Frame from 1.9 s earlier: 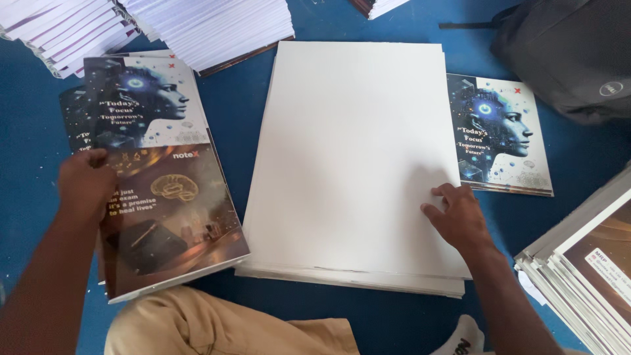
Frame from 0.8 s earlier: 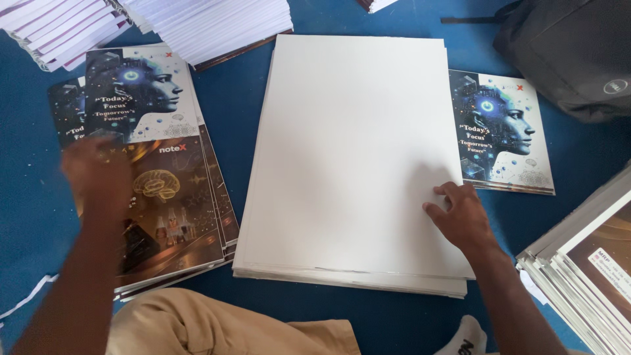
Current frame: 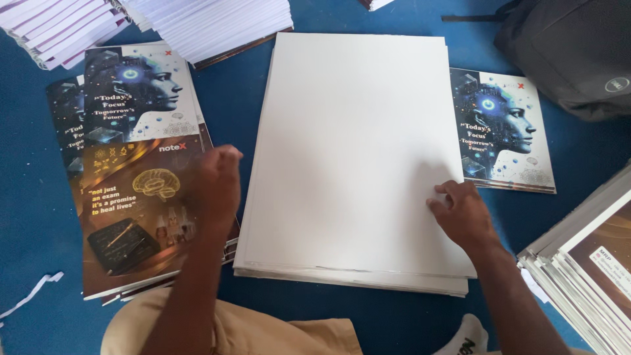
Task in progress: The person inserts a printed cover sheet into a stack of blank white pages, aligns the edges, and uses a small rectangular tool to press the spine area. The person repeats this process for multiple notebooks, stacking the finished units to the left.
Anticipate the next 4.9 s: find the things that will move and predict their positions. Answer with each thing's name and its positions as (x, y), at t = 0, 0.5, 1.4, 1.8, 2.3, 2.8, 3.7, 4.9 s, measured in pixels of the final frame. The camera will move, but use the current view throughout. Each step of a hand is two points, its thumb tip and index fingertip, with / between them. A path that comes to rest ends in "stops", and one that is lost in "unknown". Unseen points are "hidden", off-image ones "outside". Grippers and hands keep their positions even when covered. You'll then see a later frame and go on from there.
white-backed printed cover sheet: (358, 148) (362, 147) (369, 146) (364, 143) stops
left hand: (230, 156)/(235, 158) (270, 179)/(253, 163) (271, 177)/(250, 165) (267, 173)/(250, 163) (259, 166)/(254, 152) (263, 165)/(258, 155) (260, 162)/(251, 149) (247, 175)/(249, 182)
right hand: (430, 202)/(439, 191) (435, 203)/(476, 181) (459, 187)/(469, 187) (459, 183)/(463, 183) (457, 186)/(469, 171) (451, 185)/(476, 168) (454, 185)/(455, 184) (452, 191)/(449, 190)

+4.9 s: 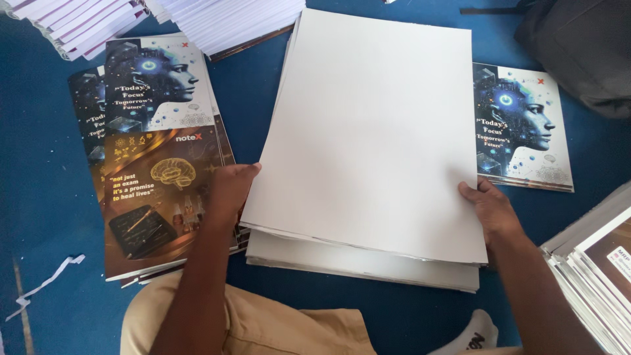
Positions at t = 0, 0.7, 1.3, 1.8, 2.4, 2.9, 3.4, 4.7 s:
white-backed printed cover sheet: (375, 133) (380, 133) (378, 131) (379, 129) (385, 130) (391, 133) (389, 131) (395, 134)
left hand: (257, 166)/(258, 173) (261, 195)/(262, 195) (323, 217)/(329, 221) (390, 233)/(402, 241) (403, 237)/(409, 245) (274, 210)/(276, 206) (278, 178)/(275, 181) (290, 165)/(285, 146)
right hand: (461, 185)/(457, 184) (462, 183)/(459, 183) (461, 181)/(460, 181) (460, 180)/(454, 180) (461, 184)/(469, 177) (472, 187)/(481, 173) (474, 181)/(485, 166) (494, 161)/(488, 149)

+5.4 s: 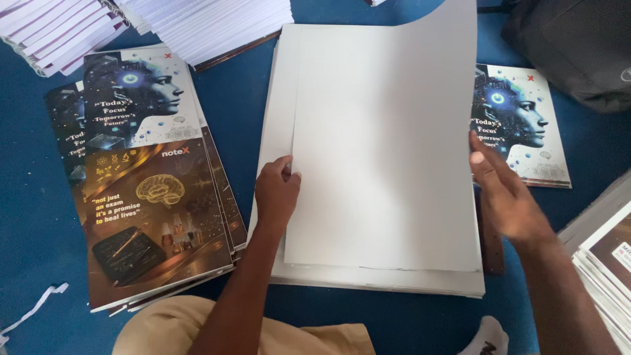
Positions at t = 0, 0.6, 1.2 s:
white-backed printed cover sheet: (396, 146) (396, 146) (383, 144)
left hand: (298, 175)/(289, 157) (308, 179)/(297, 158) (308, 179)/(310, 168)
right hand: (477, 156)/(474, 140) (420, 172)/(431, 139) (365, 178)/(379, 144)

